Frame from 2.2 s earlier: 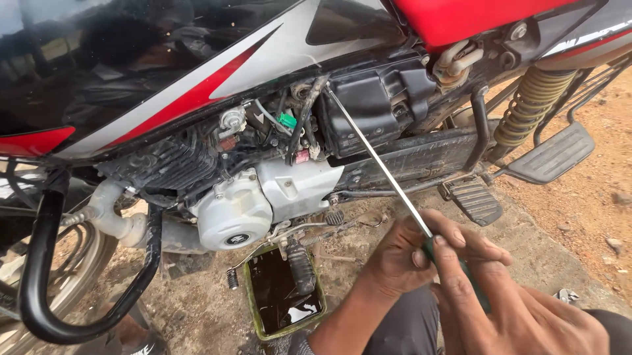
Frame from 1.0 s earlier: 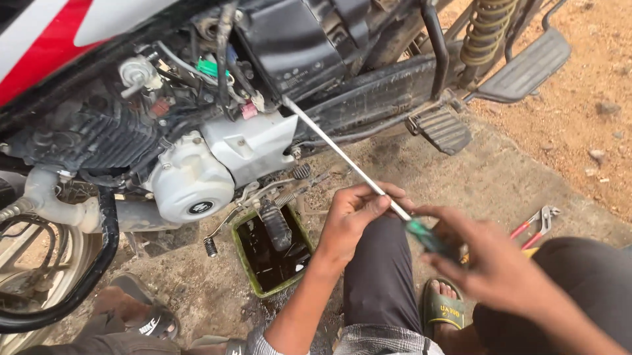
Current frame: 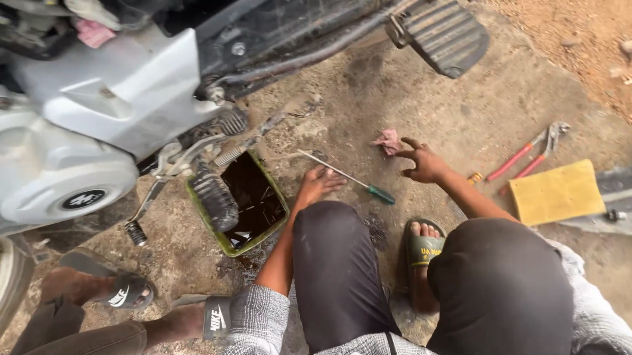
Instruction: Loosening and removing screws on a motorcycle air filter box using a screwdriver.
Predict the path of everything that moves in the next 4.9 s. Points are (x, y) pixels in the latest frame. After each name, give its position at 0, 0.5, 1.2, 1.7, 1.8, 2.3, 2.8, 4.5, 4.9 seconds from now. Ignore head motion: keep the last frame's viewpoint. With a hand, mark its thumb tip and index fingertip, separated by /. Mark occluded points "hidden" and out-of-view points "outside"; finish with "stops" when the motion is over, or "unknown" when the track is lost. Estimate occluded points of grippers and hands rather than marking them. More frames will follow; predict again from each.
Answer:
pink cloth rag: (388, 142) (434, 128) outside outside outside outside outside (311, 4) outside
left hand: (329, 168)/(332, 166) (263, 208)/(257, 180) (213, 196)/(189, 182) (227, 191)/(197, 175) (218, 191)/(194, 176) (216, 188)/(195, 176) (211, 188)/(195, 176) unknown
right hand: (404, 172)/(395, 155) (476, 128)/(436, 105) unknown

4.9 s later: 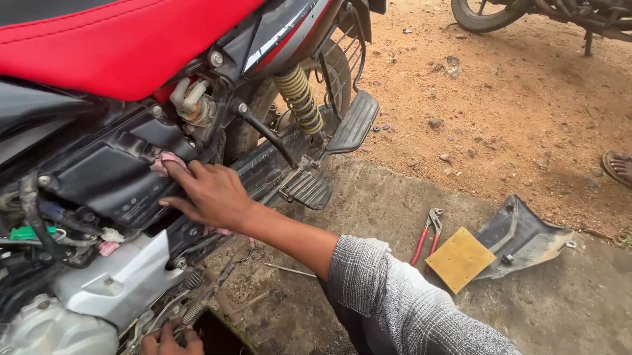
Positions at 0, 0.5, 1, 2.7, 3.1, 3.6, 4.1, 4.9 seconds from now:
pink cloth rag: (173, 166) (183, 234) (165, 223) (172, 234) (170, 235) (162, 267) (170, 344) outside
left hand: (186, 334)/(176, 325) outside outside/(151, 349) outside (178, 350)/(169, 344) outside/(165, 354) outside/(157, 345) outside/(156, 340)
right hand: (169, 199)/(168, 162) (173, 197)/(166, 196) (161, 205)/(157, 198) (173, 183)/(184, 175) (166, 214)/(179, 206) (167, 238)/(163, 233) outside/(179, 354) outside/(169, 349)

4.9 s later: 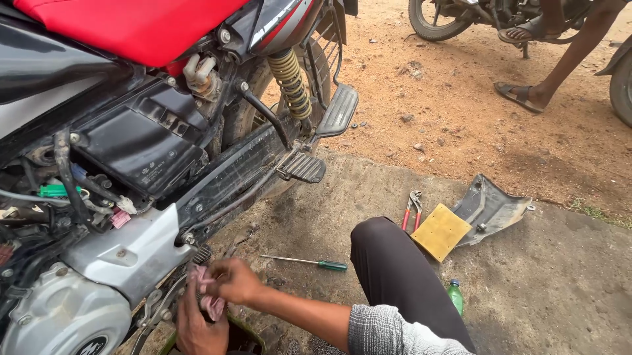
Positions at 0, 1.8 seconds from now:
left hand: (229, 302)/(193, 276) outside

